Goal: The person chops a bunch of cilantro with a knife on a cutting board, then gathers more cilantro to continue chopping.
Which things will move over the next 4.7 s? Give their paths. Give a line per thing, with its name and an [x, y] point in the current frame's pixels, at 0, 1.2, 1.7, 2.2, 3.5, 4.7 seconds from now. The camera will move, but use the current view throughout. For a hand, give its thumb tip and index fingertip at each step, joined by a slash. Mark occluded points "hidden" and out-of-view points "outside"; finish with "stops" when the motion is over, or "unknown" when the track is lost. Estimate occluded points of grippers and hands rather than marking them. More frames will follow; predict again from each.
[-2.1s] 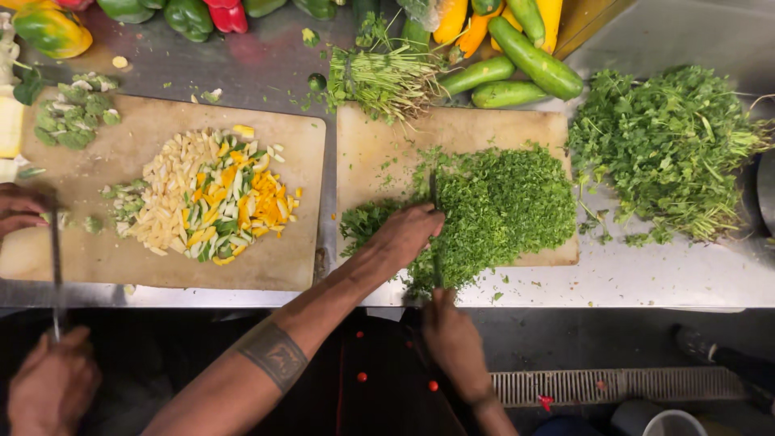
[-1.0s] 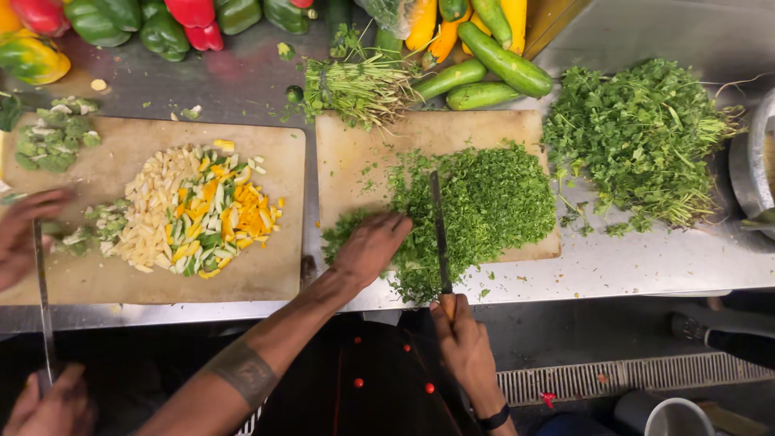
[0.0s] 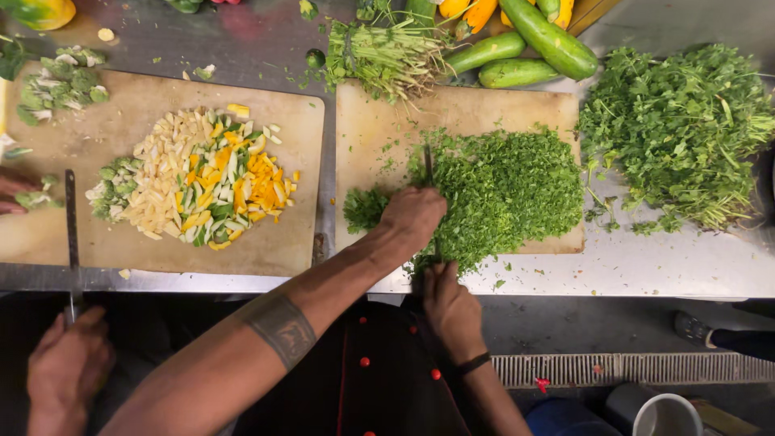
knife with wooden handle: [434, 220] [438, 224] [438, 216] [429, 202] [435, 211] [450, 220]
left hand: [417, 218]/[426, 218] [423, 210]/[428, 217] [424, 217]/[424, 215] [424, 217]/[426, 214] [418, 217]/[413, 162] [419, 238]/[432, 222]
right hand: [433, 276]/[454, 264] [430, 276]/[440, 264] [436, 277]/[442, 262] [428, 263]/[443, 255] [436, 260]/[447, 257] [451, 276]/[466, 272]

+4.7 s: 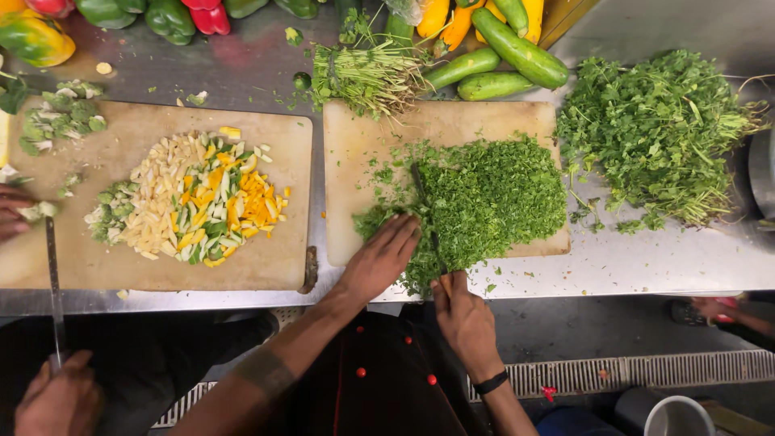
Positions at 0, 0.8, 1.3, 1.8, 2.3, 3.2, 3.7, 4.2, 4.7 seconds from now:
knife with wooden handle: [431, 230] [435, 252] [432, 267] [417, 239] [416, 219] [423, 249] [410, 225] [410, 243] [395, 234]
left hand: [402, 249]/[413, 232] [401, 239]/[420, 222] [407, 239]/[421, 228] [409, 237]/[416, 231] [401, 237]/[412, 232] [400, 239]/[415, 231] [386, 251]/[400, 241] [394, 244]/[396, 242] [394, 245]/[395, 243]
right hand: [435, 284]/[450, 279] [447, 315]/[456, 298] [441, 322]/[444, 310] [421, 298]/[432, 286] [417, 286]/[435, 269] [421, 307]/[432, 287] [418, 283]/[433, 271] [415, 308]/[426, 290] [406, 298]/[422, 280]

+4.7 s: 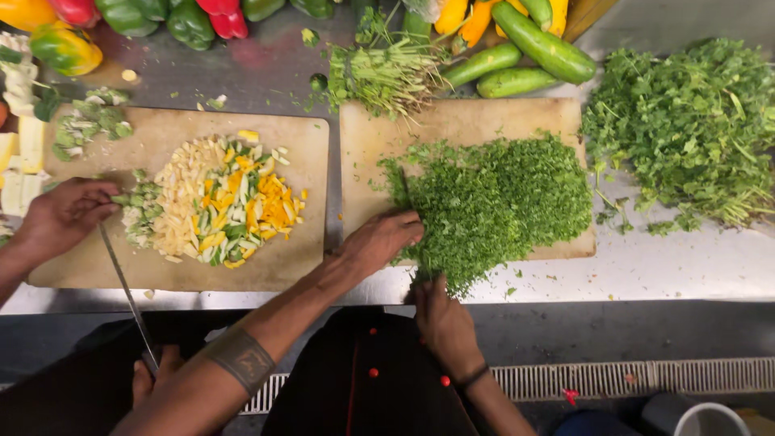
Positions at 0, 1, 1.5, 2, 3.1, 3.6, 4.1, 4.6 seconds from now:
knife with wooden handle: [412, 230] [417, 231] [437, 217] [439, 214] [424, 219] [426, 233] [427, 224] [427, 221]
left hand: [411, 242]/[412, 240] [398, 224]/[397, 202] [409, 234]/[423, 221] [417, 226]/[427, 225] [416, 232]/[420, 232] [417, 235]/[418, 235] [412, 243]/[422, 234] [406, 237]/[416, 229]
right hand: [423, 296]/[439, 278] [432, 283]/[450, 273] [449, 271]/[470, 253] [452, 280]/[460, 266] [430, 283]/[452, 265] [426, 291]/[449, 274] [431, 282]/[456, 268] [434, 280]/[460, 267]

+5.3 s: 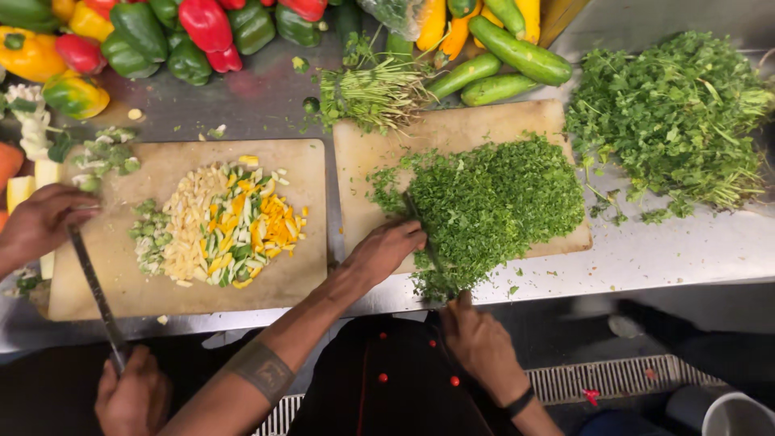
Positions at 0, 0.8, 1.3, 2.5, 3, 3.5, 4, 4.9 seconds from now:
knife with wooden handle: [432, 252] [422, 241] [417, 234] [414, 249] [407, 241] [405, 240] [535, 190] [630, 189]
left hand: [415, 248]/[418, 247] [417, 249]/[416, 246] [411, 245]/[412, 242] [401, 251]/[402, 245] [400, 248]/[400, 245] [398, 253]/[400, 249] [437, 212]/[403, 175] [484, 202]/[487, 192]
right hand: [440, 307]/[460, 289] [435, 300]/[457, 280] [432, 296]/[454, 276] [423, 301]/[446, 282] [414, 298]/[431, 283] [413, 296]/[436, 274] [520, 260]/[532, 262] [617, 249]/[625, 254]

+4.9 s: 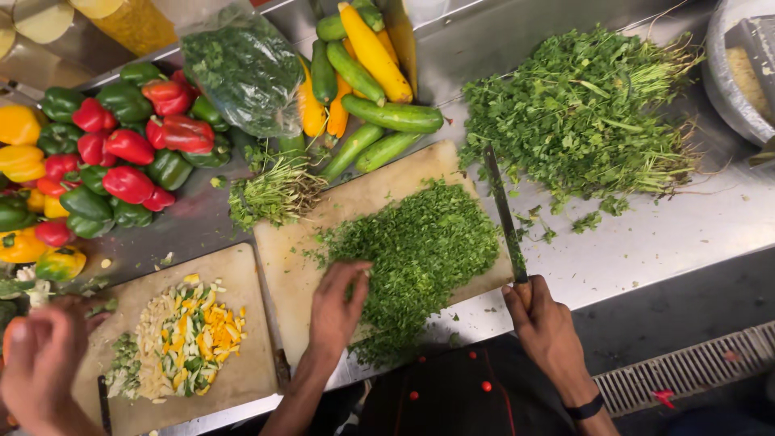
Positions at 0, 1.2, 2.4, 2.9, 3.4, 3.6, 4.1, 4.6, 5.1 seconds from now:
knife with wooden handle: [509, 228] [628, 164] [421, 148] [423, 154] [444, 188] [559, 168] [758, 286] [727, 229] [663, 127]
pile of chopped cilantro: [409, 259] [409, 259] [397, 242] [396, 243] [389, 243] [411, 238] [389, 216] stops
bunch of leafy cilantro: [572, 115] [572, 115] [572, 115] [572, 115] [572, 115] [572, 115] [588, 126] [579, 113] [546, 134]
left hand: [364, 277]/[366, 266] [561, 172]/[542, 120] [332, 229]/[315, 216] [347, 246]/[318, 229] [416, 254]/[367, 261] [471, 216]/[436, 198] [710, 93]/[706, 56] [638, 85]/[634, 24] [590, 143]/[603, 82]
right hand: [508, 291]/[524, 293] [621, 232]/[632, 234] [441, 208]/[439, 189] [450, 215]/[452, 198] [468, 255]/[471, 221] [552, 249]/[562, 206] [676, 298]/[687, 282] [669, 261]/[679, 256] [642, 189]/[655, 189]

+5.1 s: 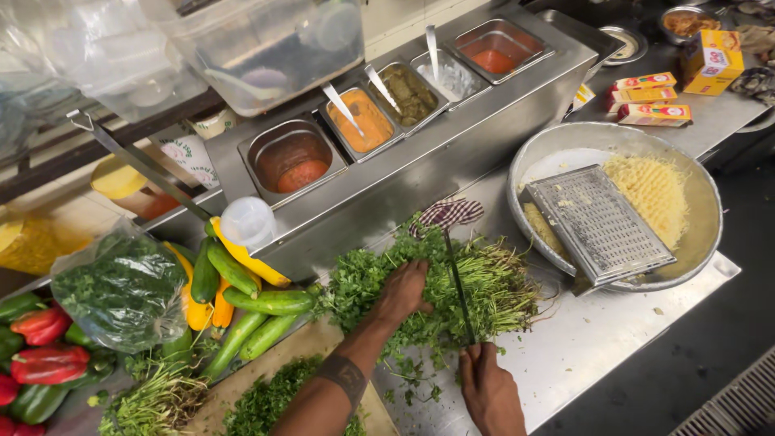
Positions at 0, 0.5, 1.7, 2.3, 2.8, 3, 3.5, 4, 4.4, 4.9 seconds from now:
knife with wooden handle: [463, 300] [444, 305] [450, 337] [432, 356] [380, 410] stops
bunch of leafy cilantro: [418, 288] [413, 296] [414, 293] [378, 251] [395, 306] [401, 300] [367, 261] [381, 276] [382, 281] [384, 285]
left hand: [429, 309]/[425, 259] [423, 302]/[413, 273] [413, 287]/[417, 270] [375, 271]/[336, 226] [398, 325]/[384, 294] [397, 312]/[386, 287] [330, 259]/[326, 237] [370, 291]/[360, 269] [368, 298]/[358, 279] [354, 301]/[345, 276]
right hand: [463, 356]/[475, 353] [450, 359]/[461, 358] [448, 389]/[466, 378] [448, 396]/[456, 397] [398, 398]/[410, 363] [413, 381]/[413, 368] [538, 333]/[538, 332] [388, 319]/[403, 317] [387, 325]/[392, 323] [488, 283]/[489, 278]

